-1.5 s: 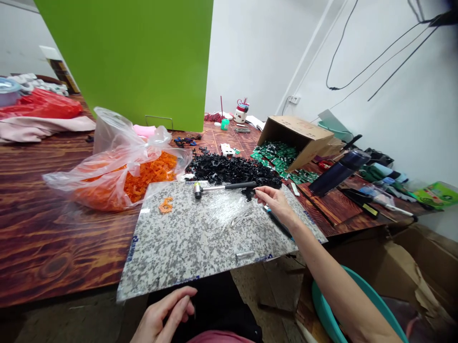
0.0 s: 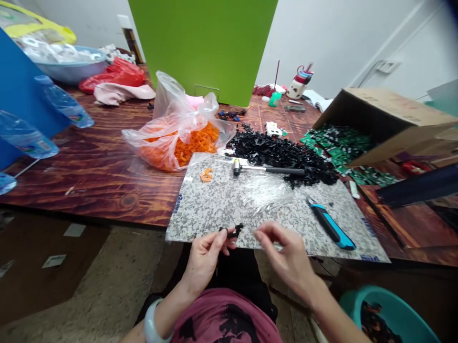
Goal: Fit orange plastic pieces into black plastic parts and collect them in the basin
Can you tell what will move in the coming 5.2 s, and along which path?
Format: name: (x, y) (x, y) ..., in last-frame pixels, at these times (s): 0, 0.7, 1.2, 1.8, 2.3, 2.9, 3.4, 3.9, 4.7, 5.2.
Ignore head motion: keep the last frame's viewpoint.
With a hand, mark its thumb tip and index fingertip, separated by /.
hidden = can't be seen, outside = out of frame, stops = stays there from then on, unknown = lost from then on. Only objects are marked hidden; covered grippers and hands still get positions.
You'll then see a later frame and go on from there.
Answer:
black plastic part: (233, 231) (231, 230) (228, 230) (225, 228) (225, 233) (226, 246) (226, 239) (225, 237) (222, 233) (222, 229)
left hand: (227, 231)/(236, 234) (226, 235)/(235, 246) (223, 235)/(232, 248) (221, 232)/(229, 244) (222, 235)/(226, 248) (227, 248)/(225, 268) (225, 237)/(230, 243) (225, 238)/(229, 250) (224, 236)/(233, 241) (222, 232)/(228, 248)
right hand: (260, 233)/(258, 237) (233, 241)/(231, 248) (230, 241)/(229, 250) (224, 244)/(224, 246) (231, 240)/(232, 241) (236, 252)/(234, 253) (236, 244)/(237, 235) (234, 243)/(233, 235) (232, 239)/(228, 232) (229, 243)/(222, 243)

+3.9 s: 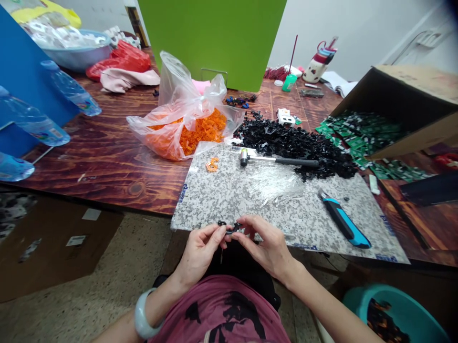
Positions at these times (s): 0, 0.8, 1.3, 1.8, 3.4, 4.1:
black plastic part: (229, 228) (226, 224) (225, 219) (226, 220) (216, 242) (204, 224)
thin metal pin: (222, 256) hidden hidden hidden hidden (209, 262)
left hand: (229, 228)/(233, 241) (228, 227)/(237, 232) (226, 223)/(231, 239) (227, 224)/(230, 245) (216, 243)/(218, 270) (205, 218)/(210, 228)
right hand: (238, 234)/(237, 226) (236, 230)/(232, 223) (233, 234)/(226, 233) (232, 236)/(228, 238) (224, 249)/(229, 251) (213, 230)/(211, 226)

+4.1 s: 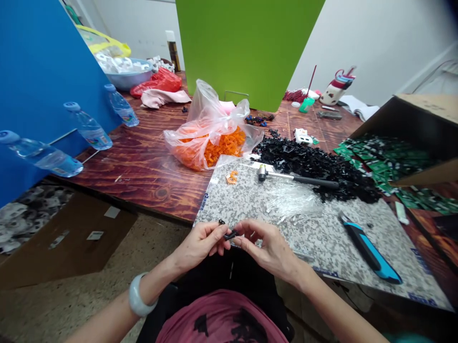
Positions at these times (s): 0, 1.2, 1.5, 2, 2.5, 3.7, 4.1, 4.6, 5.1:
black plastic part: (228, 232) (242, 238) (229, 219) (225, 216) (228, 219) (235, 224) (239, 229) (243, 239) (246, 242)
orange plastic piece: hidden hidden hidden (232, 176) (238, 218) (235, 225) (239, 232) (242, 244) (246, 246)
left hand: (230, 226)/(232, 237) (243, 244)/(244, 264) (232, 223)/(233, 238) (222, 217)/(223, 229) (225, 216)/(230, 232) (238, 230)/(239, 244) (238, 237)/(240, 252) (241, 248)/(243, 263) (245, 252)/(248, 263)
right hand: (236, 239)/(234, 235) (250, 239)/(250, 248) (235, 214)/(236, 222) (231, 175)/(235, 180) (245, 219)/(241, 222) (246, 228)/(236, 220) (247, 235)/(239, 226) (248, 242)/(243, 244) (252, 244)/(247, 247)

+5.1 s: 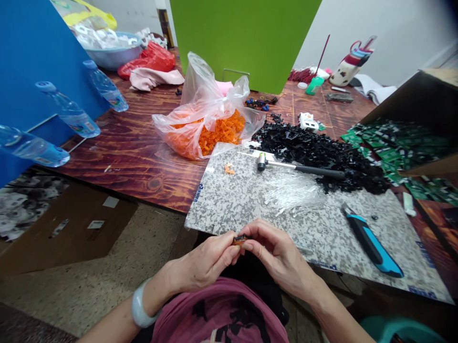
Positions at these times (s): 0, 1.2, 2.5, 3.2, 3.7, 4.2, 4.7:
black plastic part: hidden hidden hidden (319, 143) (236, 219) (233, 218) (230, 214)
left hand: (238, 249)/(241, 259) (234, 248)/(237, 259) (240, 257)/(246, 260) (226, 245)/(234, 248) (234, 218)/(245, 226) (230, 220)/(239, 224) (228, 215)/(236, 213)
right hand: (246, 241)/(240, 243) (243, 252)/(239, 238) (423, 261)/(415, 256) (318, 144)/(313, 147) (248, 210)/(244, 213) (280, 173)/(277, 174) (267, 194)/(264, 195)

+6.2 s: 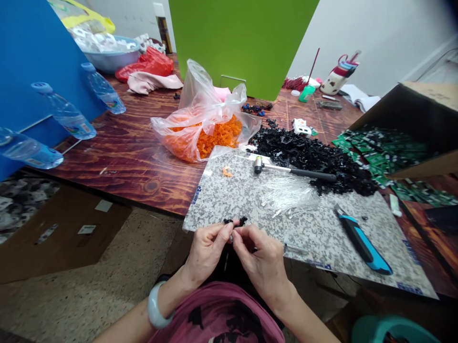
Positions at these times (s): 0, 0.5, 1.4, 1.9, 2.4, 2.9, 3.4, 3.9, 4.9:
black plastic part: (236, 222) (234, 220) (233, 235) (230, 234) (230, 234) (229, 235) (230, 234) (230, 228) (231, 223)
left hand: (232, 226)/(241, 241) (229, 222)/(239, 226) (231, 239)/(226, 257) (227, 231)/(233, 240) (225, 233)/(231, 242) (225, 233)/(234, 234) (228, 231)/(236, 236) (229, 230)/(235, 229) (230, 228)/(237, 231)
right hand: (237, 234)/(235, 242) (238, 237)/(234, 236) (240, 242)/(238, 236) (237, 243)/(243, 239) (234, 242)/(235, 236) (236, 240)/(235, 240) (237, 235)/(235, 232) (239, 236)/(236, 226) (235, 239)/(229, 244)

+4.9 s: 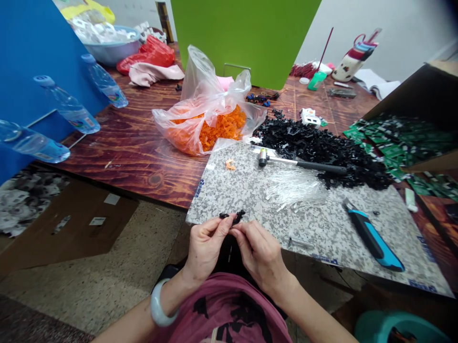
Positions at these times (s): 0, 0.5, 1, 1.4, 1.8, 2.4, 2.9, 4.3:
black plastic part: (234, 216) (233, 217) (229, 221) (232, 216) (232, 216) (231, 216) (229, 218) (228, 228)
left hand: (233, 221)/(240, 224) (230, 221)/(237, 229) (230, 222)/(230, 239) (230, 218)/(234, 230) (230, 220)/(235, 230) (227, 219)/(229, 236) (227, 220)/(226, 238) (224, 226)/(228, 237)
right hand: (237, 232)/(232, 237) (234, 234)/(231, 234) (239, 230)/(237, 229) (237, 231)/(231, 234) (234, 233)/(227, 237) (228, 235)/(226, 239) (231, 231)/(233, 229) (231, 237)/(236, 229)

